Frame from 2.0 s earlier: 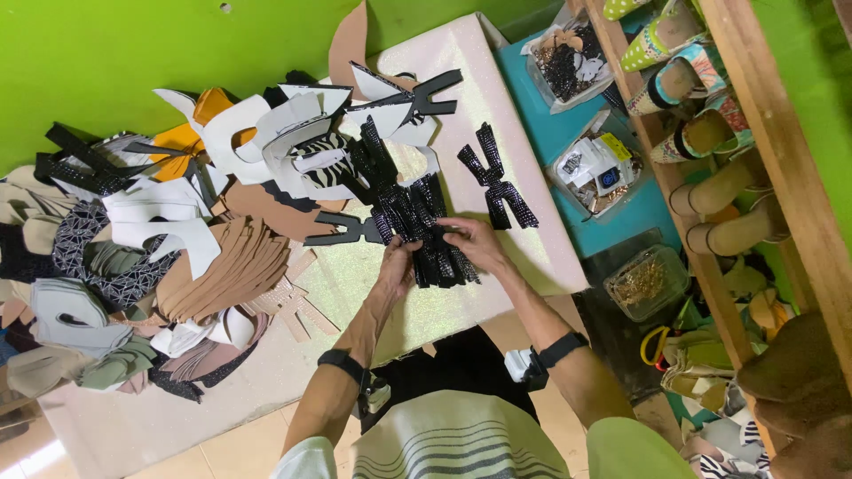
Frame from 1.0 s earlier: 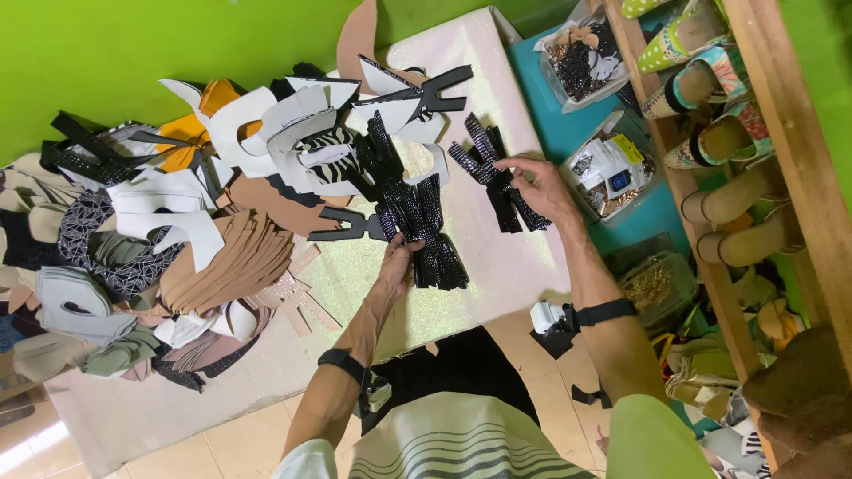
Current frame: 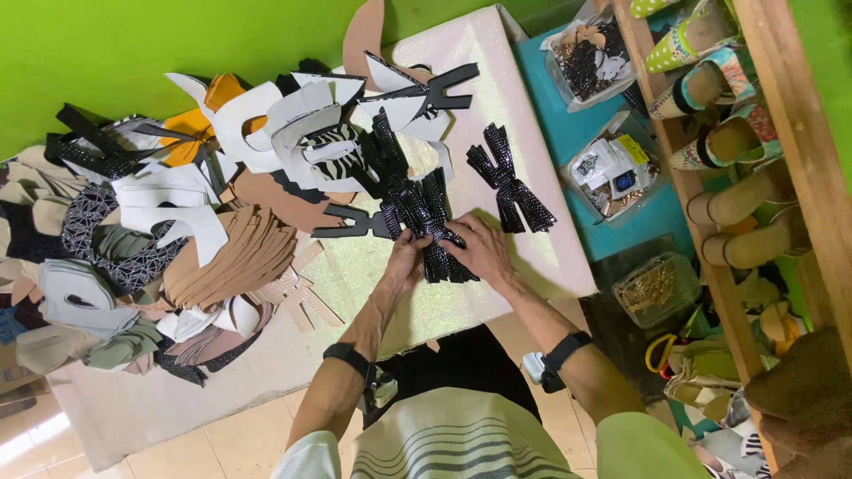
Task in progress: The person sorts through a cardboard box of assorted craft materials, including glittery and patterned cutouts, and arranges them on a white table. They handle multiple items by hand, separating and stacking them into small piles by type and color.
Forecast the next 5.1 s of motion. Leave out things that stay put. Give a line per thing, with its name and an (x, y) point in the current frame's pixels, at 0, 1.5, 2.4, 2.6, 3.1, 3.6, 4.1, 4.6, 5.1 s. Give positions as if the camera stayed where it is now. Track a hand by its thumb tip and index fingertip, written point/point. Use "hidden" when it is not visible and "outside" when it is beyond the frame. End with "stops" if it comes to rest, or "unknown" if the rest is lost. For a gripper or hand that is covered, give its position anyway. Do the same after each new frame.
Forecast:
black glittery X-shaped cutout: hidden hidden (445, 228) (486, 182) (510, 179) (510, 179) (510, 179) hidden hidden
black glittery X-shaped cutout: hidden hidden hidden hidden hidden (441, 231) (443, 230) (465, 197) (504, 184)
right hand: (439, 248)/(447, 228) (513, 187)/(518, 173) (452, 225)/(453, 216) (486, 195)/(486, 183) (483, 201)/(491, 192) (444, 239)/(448, 236) (445, 235)/(449, 232) (471, 206)/(470, 200) (497, 195)/(508, 182)

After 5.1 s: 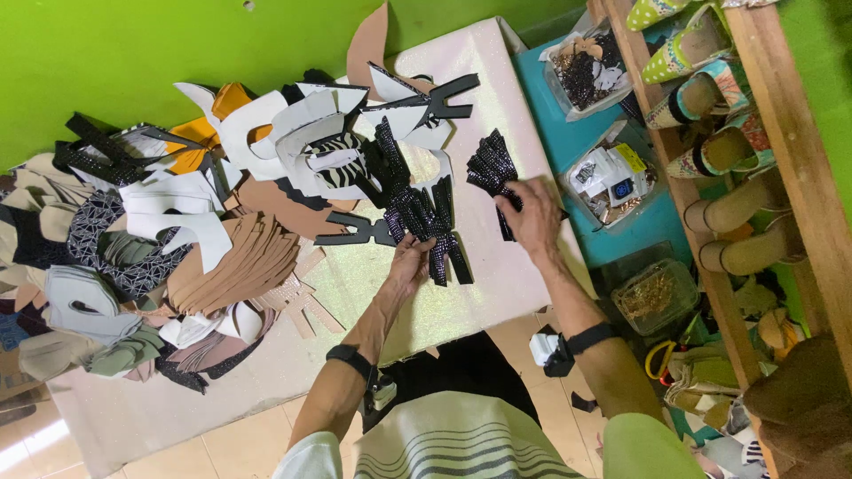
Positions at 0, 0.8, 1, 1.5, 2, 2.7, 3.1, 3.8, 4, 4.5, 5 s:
stack of black glittery cutouts: (506, 188) (510, 186) (510, 186) (510, 186) (510, 186) (510, 183) (508, 189) (478, 138) (474, 167) stops
black glittery X-shaped cutout: hidden (447, 235) (448, 232) (481, 191) (510, 183) hidden hidden hidden hidden hidden hidden
black X-shaped cutout with matte back: (437, 101) (437, 101) (437, 101) (437, 101) (437, 101) (437, 101) (437, 101) (437, 101) (412, 103) (340, 175) (267, 250)
rose-gold glitter V-shaped cutout: (367, 49) (367, 49) (367, 49) (367, 49) (367, 49) (367, 49) (367, 49) (367, 49) (367, 49) (343, 76) (224, 194)
black patterned cutout with white back: (395, 88) (395, 88) (395, 88) (395, 88) (395, 88) (395, 88) (395, 88) (395, 88) (395, 88) (340, 123) (237, 238)
left hand: (432, 238)/(430, 232) (430, 237)/(427, 232) (430, 230)/(430, 230) (420, 229)/(432, 226) (432, 231)/(435, 223) (445, 251)/(450, 260) (467, 219)/(470, 207) (392, 203)/(393, 193) (390, 198)/(390, 188) (338, 192)/(340, 190) (246, 260)/(249, 249)
right hand: (495, 200)/(507, 186) (453, 236)/(452, 228) (450, 237)/(457, 230) (487, 200)/(485, 181) (456, 231)/(464, 226) (516, 181)/(536, 161) (491, 214)/(529, 183) (440, 145)/(463, 114) (391, 121)/(415, 64) (345, 157)/(346, 128) (274, 240)/(270, 227)

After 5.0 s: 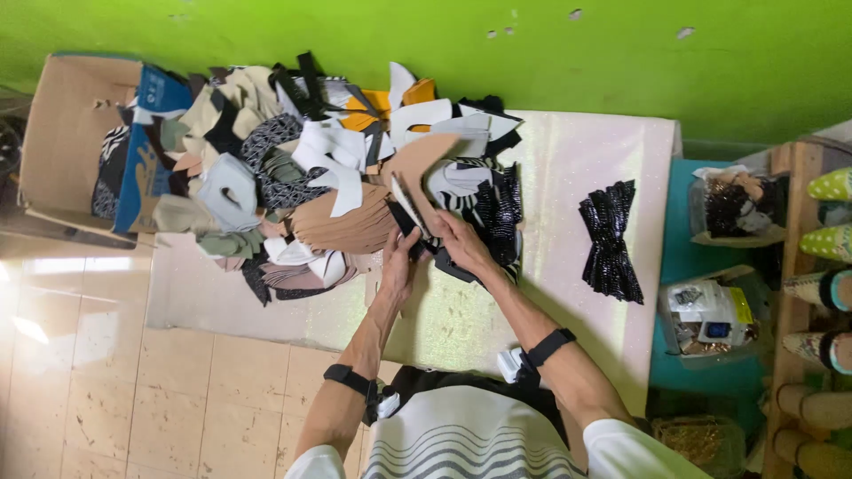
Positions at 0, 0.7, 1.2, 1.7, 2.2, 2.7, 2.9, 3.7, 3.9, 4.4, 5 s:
black X-shaped cutout with matte back: (415, 226) (409, 262) (411, 244) stops
rose-gold glitter V-shaped cutout: (413, 166) (419, 176) (417, 181) (432, 186) stops
black patterned cutout with white back: (406, 206) (390, 232) (336, 239) (326, 231) (194, 232) (70, 210) (71, 195) hidden hidden hidden hidden
zebra-print U-shaped cutout: hidden hidden hidden hidden hidden hidden hidden (543, 259) (563, 255) (547, 261) (427, 282)
left hand: (412, 229)/(414, 221) (380, 240)/(382, 233) (332, 244)/(340, 248) (337, 240)/(339, 237) (212, 236)/(214, 229) (123, 196)/(117, 199) (175, 188)/(160, 172) (459, 250)/(468, 240) (507, 264)/(510, 253) (547, 277)/(563, 255) (440, 258)/(437, 242)
right hand: (435, 223)/(434, 210) (410, 242)/(429, 217) (404, 229)/(423, 211) (338, 270)/(341, 235) (266, 245)/(268, 232) (224, 231)/(229, 221) (262, 221)/(269, 210) (550, 288)/(564, 258) (579, 261)/(574, 265) (583, 251)/(562, 246) (498, 219)/(510, 207)

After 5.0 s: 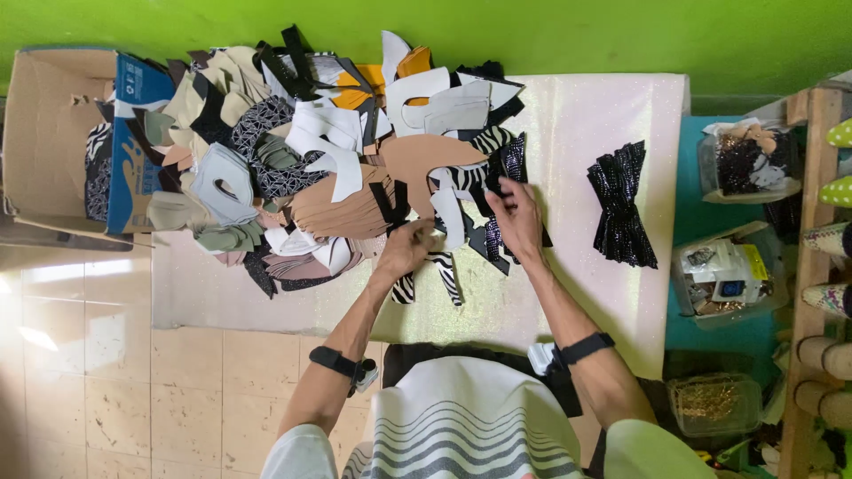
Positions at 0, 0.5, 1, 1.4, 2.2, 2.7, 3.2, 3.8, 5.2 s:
stack of black glittery cutouts: (620, 206) (620, 206) (620, 206) (620, 206) (620, 206) (649, 210) (656, 202) (643, 161) (647, 153)
black glittery X-shaped cutout: hidden hidden hidden (518, 216) (586, 205) (657, 210) (662, 200) hidden hidden
rose-gold glitter V-shaped cutout: (415, 160) (378, 160) (293, 175) stops
left hand: (434, 239)/(431, 223) (380, 182)/(389, 181) (390, 190)/(382, 179) (497, 227)/(493, 215) (550, 216)/(548, 211) (641, 209)/(625, 196) (658, 193)/(626, 181) (579, 213)/(587, 191) (523, 218)/(518, 212)
right hand: (488, 195)/(499, 182) (393, 232)/(388, 224) (508, 223)/(533, 209) (514, 225)/(541, 202) (594, 212)/(594, 198) (639, 230)/(676, 213) (642, 217)/(678, 191) (620, 186)/(671, 156) (586, 197)/(588, 189)

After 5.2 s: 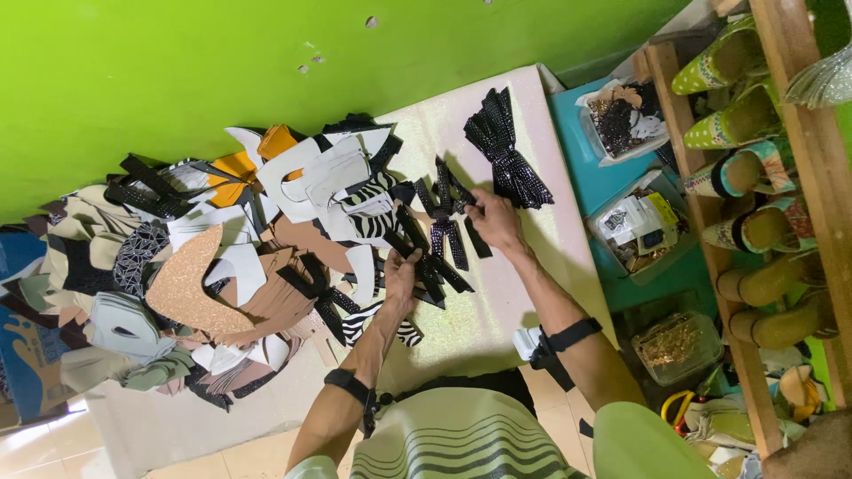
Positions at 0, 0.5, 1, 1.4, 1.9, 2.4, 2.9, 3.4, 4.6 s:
black glittery X-shaped cutout: (463, 204) (500, 147) hidden hidden hidden hidden hidden hidden hidden
black glittery X-shaped cutout: (423, 259) (428, 249) (458, 226) (502, 143) (505, 150) hidden hidden hidden hidden
black glittery X-shaped cutout: (439, 221) (439, 221) (439, 221) (449, 213) (446, 212) (452, 203) (476, 183) (479, 211) (499, 165)
zebra-print cutout with white back: hidden hidden hidden hidden (389, 222) (389, 222) (399, 226) hidden (410, 236)
orange U-shaped cutout: hidden hidden hidden hidden (440, 251) (468, 225) (444, 189) (429, 210) (464, 282)
left hand: (419, 249)/(414, 243) (426, 251)/(426, 244) (444, 229)/(444, 218) (447, 240)/(429, 216) (433, 228)/(429, 214) (443, 221)/(445, 203) (414, 236)/(414, 226) (425, 232)/(426, 217) (399, 308)/(403, 289)
right hand: (468, 211)/(469, 201) (494, 153)/(517, 123) (461, 220)/(457, 214) (508, 145)/(514, 127) (461, 214)/(468, 222) (455, 200)/(457, 193) (480, 185)/(478, 170) (485, 208)/(480, 204) (453, 265)/(453, 250)

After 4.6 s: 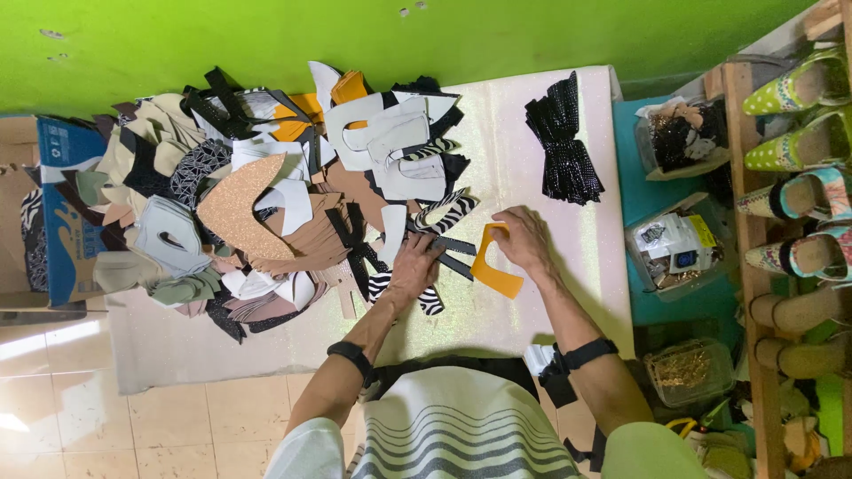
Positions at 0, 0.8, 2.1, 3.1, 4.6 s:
black X-shaped cutout with matte back: (439, 250) (457, 233) (568, 111) hidden hidden
left hand: (433, 265)/(440, 248) (436, 238)/(433, 233) (548, 109)/(556, 125) (347, 263)/(345, 259) (421, 211)/(417, 196)
right hand: (493, 233)/(496, 219) (482, 253)/(486, 243) (566, 131)/(583, 113) (388, 256)/(386, 250) (518, 159)/(518, 154)

